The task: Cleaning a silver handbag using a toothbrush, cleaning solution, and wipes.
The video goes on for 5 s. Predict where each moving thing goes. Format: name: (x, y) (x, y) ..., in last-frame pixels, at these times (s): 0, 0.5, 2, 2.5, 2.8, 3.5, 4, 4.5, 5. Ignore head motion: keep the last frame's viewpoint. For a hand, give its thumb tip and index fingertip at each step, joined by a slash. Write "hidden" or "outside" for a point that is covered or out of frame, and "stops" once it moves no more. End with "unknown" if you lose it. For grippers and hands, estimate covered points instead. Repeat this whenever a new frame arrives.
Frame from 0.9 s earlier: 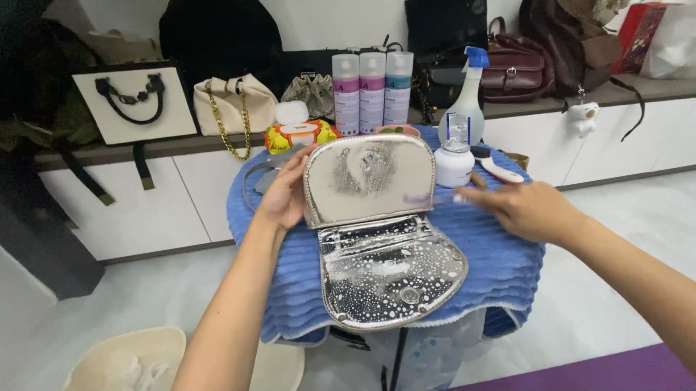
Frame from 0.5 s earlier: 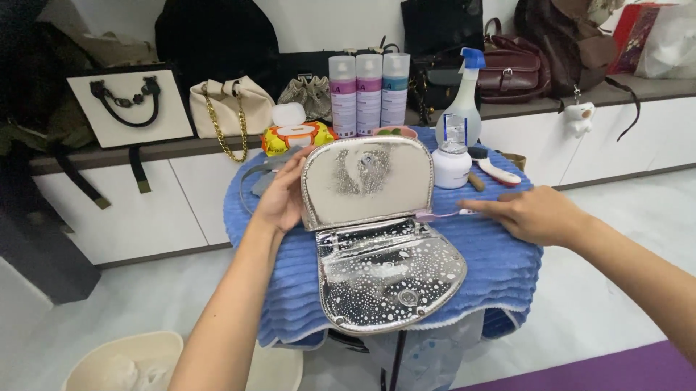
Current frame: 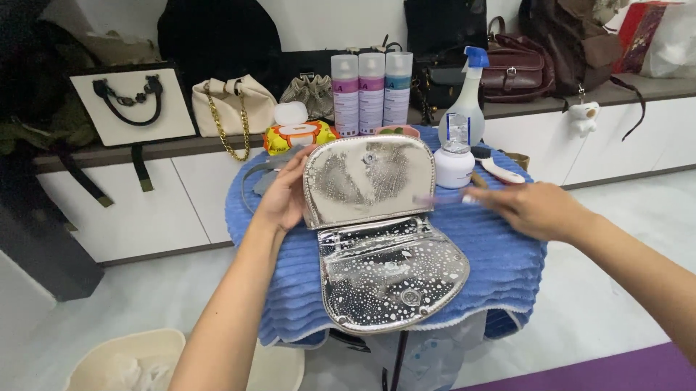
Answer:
purple and white toothbrush: (457, 200) (453, 205) (395, 174) (407, 156) (345, 169) (423, 162) (453, 184) (464, 211) (459, 172)
right hand: (493, 206)/(467, 193) (481, 207)/(454, 194) (423, 190)/(408, 166) (430, 178)/(418, 153) (374, 192)/(359, 165) (438, 189)/(430, 165) (462, 209)/(461, 186) (478, 230)/(472, 212) (484, 179)/(477, 185)

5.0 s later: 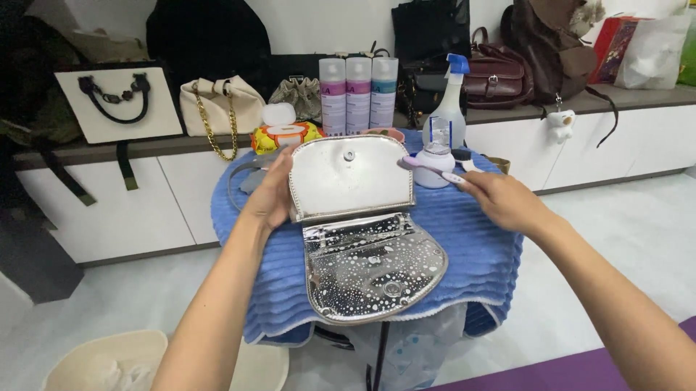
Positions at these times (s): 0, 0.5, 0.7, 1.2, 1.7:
purple and white toothbrush: (443, 174) (448, 201) (442, 181) (427, 166) (338, 196)
left hand: (286, 154)/(302, 145) (299, 155)/(302, 147) (298, 156)/(302, 148) (272, 139)/(303, 144) (291, 159)/(304, 145)
right hand: (465, 181)/(459, 186) (467, 205)/(455, 200) (460, 187)/(449, 184) (447, 178)/(443, 172) (373, 197)/(355, 183)

